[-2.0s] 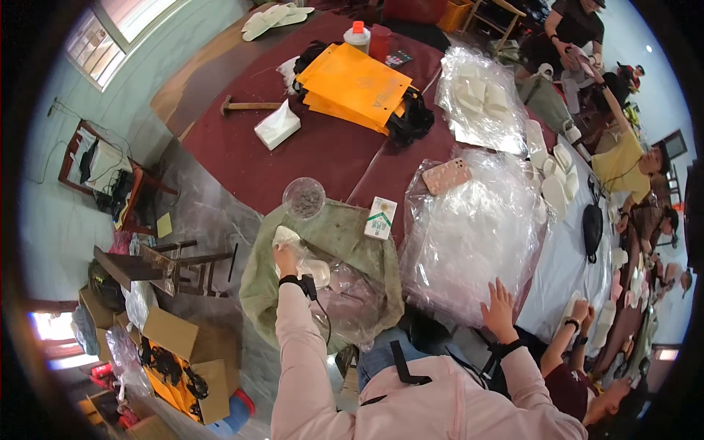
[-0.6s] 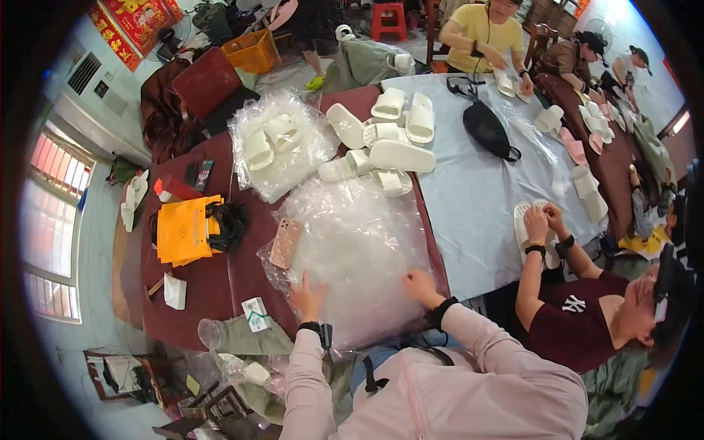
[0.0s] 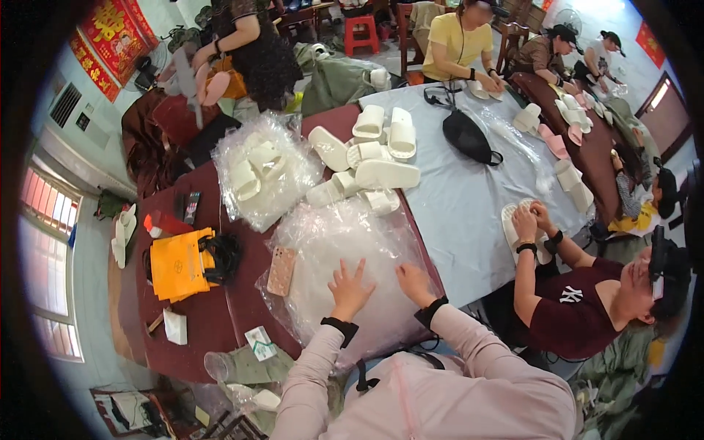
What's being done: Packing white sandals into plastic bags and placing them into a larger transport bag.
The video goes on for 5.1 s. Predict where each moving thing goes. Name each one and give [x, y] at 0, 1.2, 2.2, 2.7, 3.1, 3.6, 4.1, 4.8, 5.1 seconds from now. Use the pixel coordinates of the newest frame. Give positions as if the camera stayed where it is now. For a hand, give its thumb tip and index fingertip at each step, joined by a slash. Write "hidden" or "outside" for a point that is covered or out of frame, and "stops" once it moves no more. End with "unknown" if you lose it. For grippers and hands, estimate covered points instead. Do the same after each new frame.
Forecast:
pair of white sandals: [383, 169] [377, 176] [438, 261] [393, 295] [403, 292] [409, 291] [397, 292] stops
phone in pink case: [282, 271] [282, 271] [282, 271] [282, 271] [282, 271] [282, 271] [282, 271] [269, 261] [288, 249]
left hand: [373, 283]/[363, 257] [372, 295]/[357, 271] [372, 286]/[364, 258] [361, 299]/[360, 283] [358, 309]/[358, 292] [360, 309]/[363, 292] [308, 274]/[301, 263] [281, 274]/[266, 263] [295, 268]/[283, 244]
right hand: [397, 268]/[403, 272] [391, 201]/[398, 185] [449, 285]/[466, 252] [403, 318]/[387, 305] [422, 326]/[406, 307] [411, 284]/[410, 285] [392, 290]/[392, 290] stops

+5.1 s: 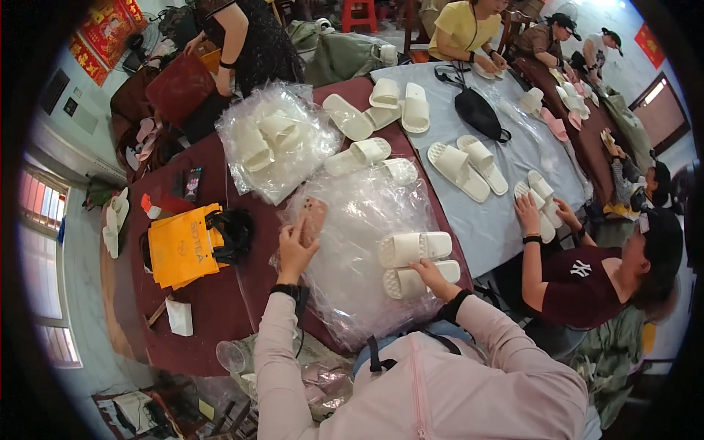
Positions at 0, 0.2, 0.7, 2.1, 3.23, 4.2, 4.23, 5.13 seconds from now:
pair of white sandals: [418, 264] [418, 263] [426, 267] [473, 287] [482, 270] [493, 274] [493, 274] [492, 256]
clear plastic bag: hidden hidden [357, 253] [373, 256] [387, 253] [412, 263] [413, 263] [462, 251]
phone in pink case: [310, 221] [323, 212] [312, 224] stops
left hand: [315, 242]/[302, 217] [325, 230]/[319, 213] [363, 287]/[362, 272] [419, 262]/[416, 252] [433, 257]/[426, 253] [470, 265]/[472, 244] [472, 265]/[475, 244] [450, 289]/[443, 274]
right hand: [410, 263]/[407, 262] [412, 262]/[409, 263] [429, 260]/[420, 264] [476, 279]/[467, 284] [499, 263]/[487, 263] [495, 276]/[478, 279] [496, 275]/[478, 279] [510, 264]/[499, 259]

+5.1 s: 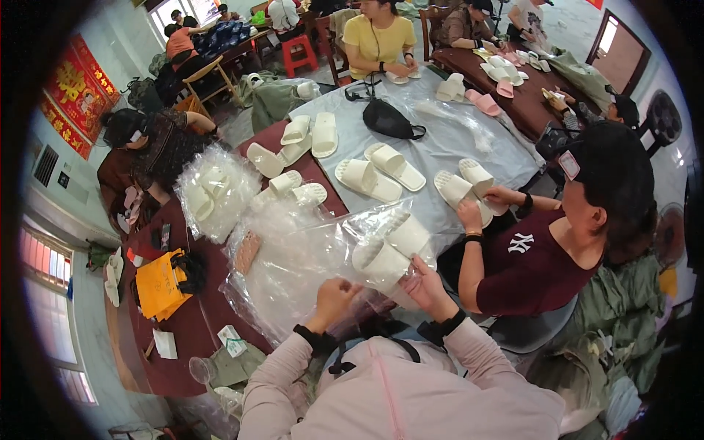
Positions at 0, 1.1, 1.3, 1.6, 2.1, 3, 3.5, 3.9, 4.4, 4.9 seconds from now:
pair of white sandals: [393, 252] [375, 266] [378, 269] [381, 266] [370, 267] [340, 271] [234, 411] [242, 408] [258, 387] [257, 393]
clear plastic bag: [363, 253] [358, 256] [361, 256] [369, 256] [364, 262] [330, 273] [236, 416] [247, 406] [263, 385] [264, 390]
left hand: [361, 292]/[354, 279] [378, 270]/[384, 268] [377, 272]/[381, 270] [381, 272]/[386, 269] [349, 265]/[356, 265] [313, 276]/[322, 277] outside/[177, 432] [260, 436]/[255, 430] [288, 374]/[291, 372] [294, 378]/[296, 382]
right hand: [418, 257]/[403, 254] [413, 258]/[403, 255] [415, 282]/[419, 272] [399, 285]/[401, 277] [396, 269]/[394, 277] [383, 242]/[382, 244] [248, 398]/[253, 399] [240, 377]/[241, 375] [300, 348]/[304, 347] [365, 273]/[366, 276]

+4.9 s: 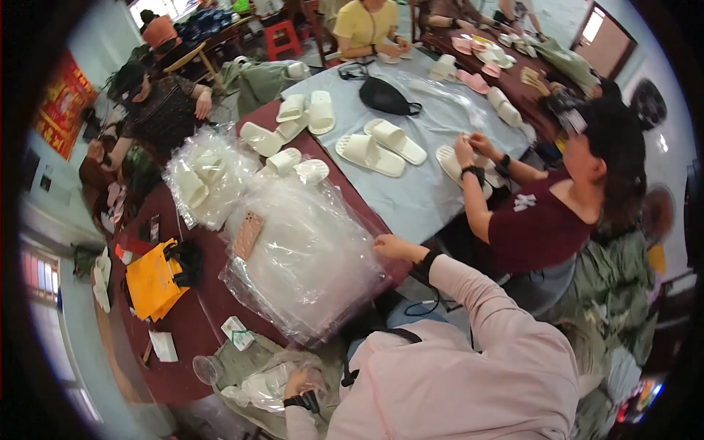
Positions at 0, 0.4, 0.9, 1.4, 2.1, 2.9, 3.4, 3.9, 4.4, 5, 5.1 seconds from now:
pair of white sandals: [382, 148] [382, 148] [382, 148] [371, 151] [334, 200] [338, 257] [335, 259] [337, 257] [338, 256] [344, 246] [354, 242]
phone in pink case: [248, 235] [248, 235] [248, 235] [248, 235] [248, 235] [260, 238] [257, 238] [250, 231] [263, 219] [244, 216] [244, 216]
left hand: [306, 366]/[308, 370] [323, 272]/[305, 262] [351, 280]/[328, 262] [356, 282]/[333, 269] [368, 279]/[359, 264] [272, 250]/[259, 238] [267, 250]/[251, 235] [261, 244]/[244, 234] [274, 240]/[260, 221] [287, 259]/[275, 244] [309, 287]/[302, 269]
right hand: [374, 247]/[374, 250] [371, 230]/[377, 236] [374, 159]/[375, 160] [374, 141]/[367, 146] [368, 188]/[354, 196] [353, 253]/[349, 260] [354, 257]/[350, 264] [355, 256]/[351, 262] [355, 258]/[350, 265] [368, 248]/[356, 256] [377, 242]/[366, 251]

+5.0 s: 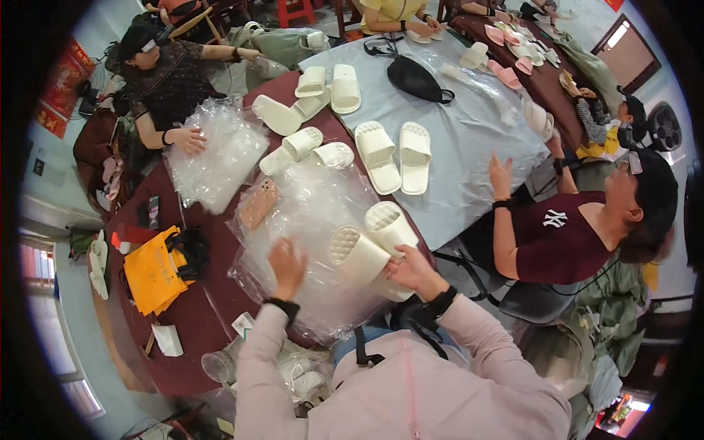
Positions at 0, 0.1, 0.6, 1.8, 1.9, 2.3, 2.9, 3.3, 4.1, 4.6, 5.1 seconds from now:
pair of white sandals: [376, 247] [385, 244] [404, 224] [363, 225] [359, 224] [382, 278] [383, 258] [383, 255] [369, 226] [355, 209] [304, 388]
clear plastic bag: [319, 253] [319, 253] [319, 253] [319, 253] [319, 253] [308, 250] [310, 264] [321, 261] [367, 226] [346, 211] [321, 435]
left hand: [305, 251]/[293, 236] [327, 282]/[320, 262] [309, 240]/[302, 218] [338, 286]/[327, 269] [339, 285]/[328, 268] [331, 273]/[330, 257] [330, 255]/[327, 235] [348, 257]/[339, 234] [392, 262]/[399, 236] [363, 291]/[328, 269] [373, 382]/[342, 379]
right hand: [396, 247]/[382, 254] [406, 241]/[392, 248] [431, 221]/[417, 226] [361, 227]/[363, 223] [361, 225]/[363, 221] [390, 273]/[380, 271] [389, 252]/[383, 249] [387, 259]/[383, 253] [383, 248]/[379, 239] [376, 215]/[371, 203] [377, 357]/[346, 367]

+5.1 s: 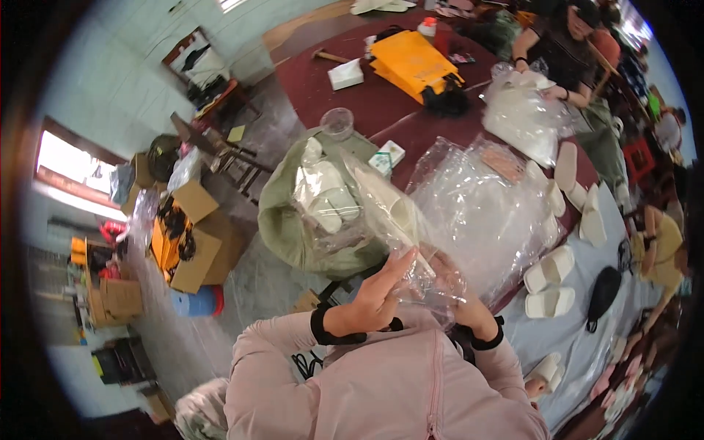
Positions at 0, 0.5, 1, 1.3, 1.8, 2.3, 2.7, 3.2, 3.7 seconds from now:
pair of white sandals: [391, 214] [323, 235] [333, 197] [320, 189] [280, 190] [289, 232] hidden hidden hidden
clear plastic bag: [401, 231] [314, 234] [332, 205] [315, 194] [275, 188] [287, 231] hidden hidden hidden
large green woven sack: [324, 206] [324, 206] [324, 206] [343, 206] [324, 209] [322, 219] [328, 212] [332, 218] [329, 222]
small white and green box: [386, 158] [386, 158] [386, 158] [386, 158] [386, 158] [386, 158] [386, 158] [404, 139] [406, 135]
round clear plastic container: [337, 124] [337, 124] [337, 124] [337, 124] [337, 124] [337, 124] [337, 124] [337, 124] [358, 125]
left hand: [400, 286]/[411, 253] [309, 246]/[319, 242] [287, 203]/[290, 204] [318, 211]/[323, 223] [263, 264]/[268, 262] [262, 294]/[263, 289] [255, 259]/[258, 251] [277, 273]/[271, 266] [269, 266]/[268, 267]
right hand: [432, 287]/[423, 257] [348, 310]/[339, 245] [355, 230]/[357, 221] [341, 238]/[348, 223] [301, 221]/[298, 208] [295, 237]/[294, 235] [331, 197]/[347, 184] [397, 153]/[412, 133] [342, 133]/[346, 110]

